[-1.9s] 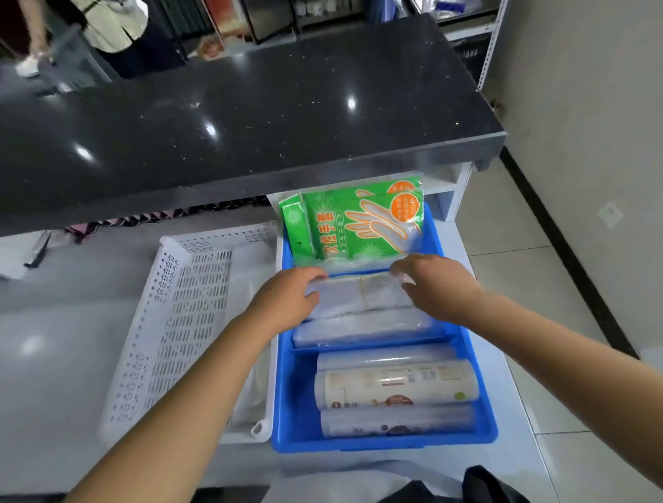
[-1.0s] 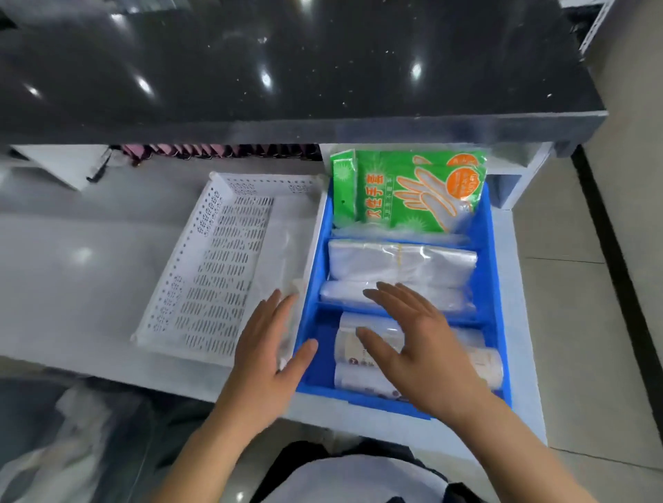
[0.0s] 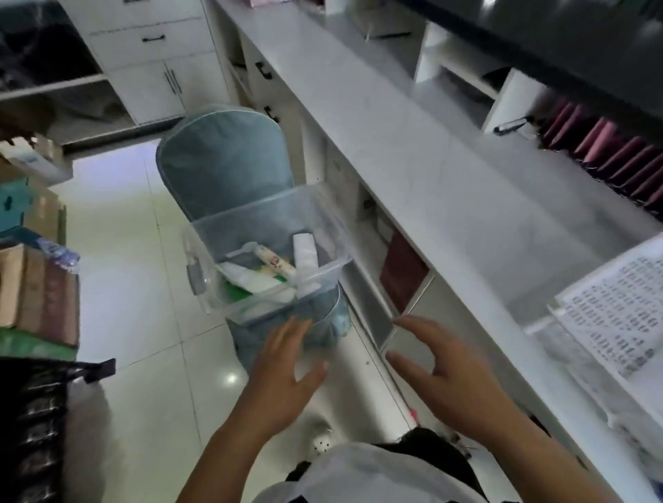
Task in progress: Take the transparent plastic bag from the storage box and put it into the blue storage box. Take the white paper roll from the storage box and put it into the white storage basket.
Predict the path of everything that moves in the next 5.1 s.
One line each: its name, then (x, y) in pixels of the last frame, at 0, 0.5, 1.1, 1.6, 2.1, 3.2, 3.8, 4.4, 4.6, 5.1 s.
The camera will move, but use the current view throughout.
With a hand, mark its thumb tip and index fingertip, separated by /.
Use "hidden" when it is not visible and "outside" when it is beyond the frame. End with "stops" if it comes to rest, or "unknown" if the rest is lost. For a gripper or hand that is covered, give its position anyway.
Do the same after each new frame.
white banded roll of bags: (255, 281) (255, 281) (255, 281) (255, 281) (256, 285) (234, 182) (329, 220) (545, 391) (595, 396) outside
left hand: (327, 360)/(311, 315) (255, 320)/(238, 295) (245, 273)/(239, 266) (263, 291)/(261, 294) (255, 280)/(249, 292) (219, 173)/(229, 163) (296, 246)/(318, 181) (510, 384)/(564, 318) (562, 273)/(582, 250) (611, 271)/(647, 257)
right hand: (386, 354)/(388, 317) (307, 274)/(309, 256) (285, 249)/(289, 250) (299, 276)/(301, 278) (300, 283)/(299, 280) (232, 199)/(234, 188) (320, 250)/(338, 225) (531, 431)/(590, 394) (592, 428)/(649, 405) outside

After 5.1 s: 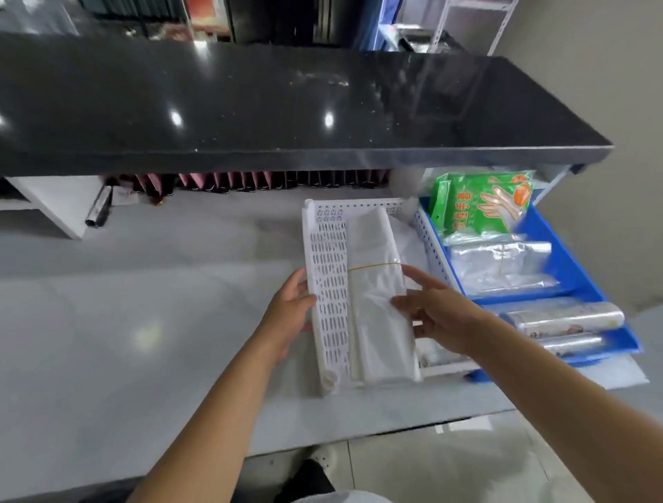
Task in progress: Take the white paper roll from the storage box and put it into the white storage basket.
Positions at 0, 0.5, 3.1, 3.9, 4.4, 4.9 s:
white banded roll of bags: (379, 294) (339, 287) hidden hidden hidden (341, 412)
left hand: (317, 296)/(320, 265) (316, 297)/(313, 267) outside outside outside outside
right hand: (392, 306)/(386, 271) (347, 316)/(362, 275) outside outside outside outside

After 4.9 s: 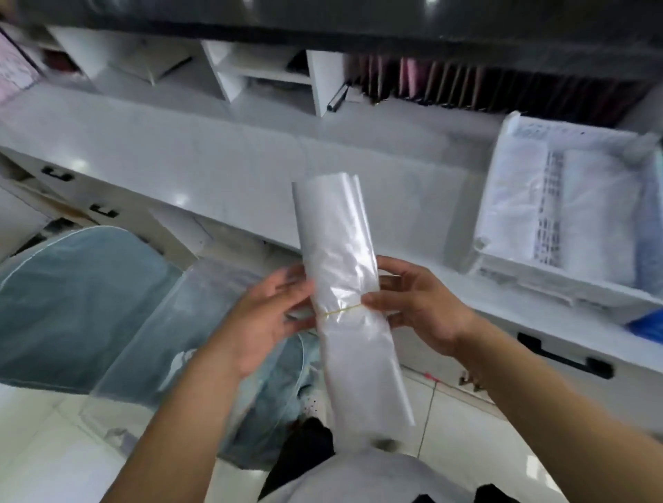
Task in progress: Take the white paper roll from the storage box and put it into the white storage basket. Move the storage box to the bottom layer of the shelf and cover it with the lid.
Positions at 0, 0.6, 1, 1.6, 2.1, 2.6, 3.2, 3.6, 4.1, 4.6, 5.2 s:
white banded roll of bags: (350, 309) (565, 224) (539, 183) (516, 194) stops
clear plastic storage box: (176, 363) (176, 363) (176, 363) (176, 363) (176, 363) (176, 363) (176, 363) (199, 358) (197, 369) (178, 409) (252, 445)
left hand: (318, 283)/(322, 269) (565, 156)/(556, 152) (543, 142)/(538, 113) (506, 163)/(499, 134) (502, 168)/(505, 138) (473, 194)/(464, 155) (239, 402)/(210, 386) (149, 443)/(134, 446) (126, 458)/(106, 457) outside (114, 471)/(122, 458)
right hand: (364, 304)/(353, 269) (564, 296)/(566, 266) (549, 221)/(553, 199) (534, 241)/(538, 211) (538, 237)/(536, 211) (540, 221)/(547, 184) (301, 354)/(296, 322) (258, 378)/(265, 355) (245, 331)/(255, 316) (211, 315)/(221, 317) (342, 402)/(341, 414)

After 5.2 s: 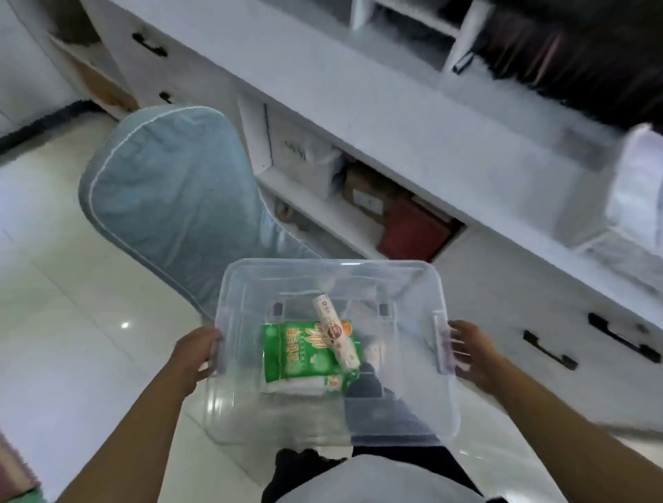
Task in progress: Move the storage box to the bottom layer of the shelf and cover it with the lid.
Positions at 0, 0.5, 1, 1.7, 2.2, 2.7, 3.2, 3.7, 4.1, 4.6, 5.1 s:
clear plastic storage box: (331, 351) (532, 460) outside outside outside outside outside outside outside outside outside
left hand: (223, 336)/(224, 328) (487, 363)/(488, 354) outside outside outside outside outside outside outside outside outside
right hand: (447, 327)/(443, 336) outside outside outside outside outside outside outside outside outside outside

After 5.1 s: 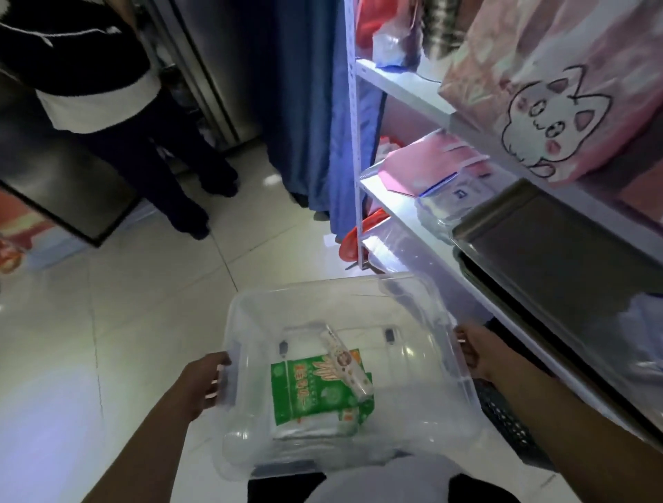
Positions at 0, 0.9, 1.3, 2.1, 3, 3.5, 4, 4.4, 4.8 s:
clear plastic storage box: (344, 373) (344, 318) (357, 319) (356, 322) (346, 322) stops
clear plastic box lid: (404, 252) (404, 252) (404, 252) (412, 265) (373, 277) (359, 308) (354, 318) (354, 316) (358, 320)
left hand: (232, 359)/(231, 364) (311, 279)/(312, 279) (326, 282)/(327, 280) (367, 268)/(373, 264) (332, 249)/(329, 235) (336, 249)/(335, 235) (336, 271)/(346, 263) (336, 271)/(346, 263) (333, 280)/(330, 273)
right hand: (455, 335)/(458, 340) (390, 364)/(392, 362) (398, 354)/(399, 357) (401, 349)/(398, 354) (426, 317)/(455, 323) (413, 334)/(412, 340) (399, 340)/(406, 332) (389, 338)/(401, 329) (350, 311)/(364, 302)

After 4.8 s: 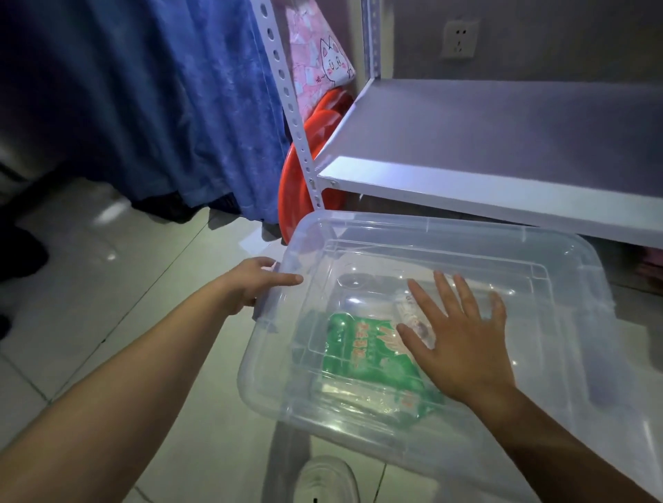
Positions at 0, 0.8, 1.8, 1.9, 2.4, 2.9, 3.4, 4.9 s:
clear plastic storage box: (430, 358) (430, 358) (430, 358) (430, 358) (423, 350) (478, 360) outside (531, 81)
clear plastic box lid: (435, 337) (418, 335) (396, 328) (398, 327) (421, 329) (455, 307) (624, 86) outside
left hand: (304, 280)/(286, 274) (409, 332)/(409, 290) (424, 340)/(421, 299) (423, 339)/(423, 296) (279, 364)/(262, 340) (205, 375)/(221, 320) (251, 182)/(275, 178) (424, 78)/(372, 55)
right hand: (401, 323)/(413, 283) (421, 313)/(437, 269) (587, 348)/(611, 330) (590, 348)/(615, 329) (616, 492)/(606, 436) outside unknown

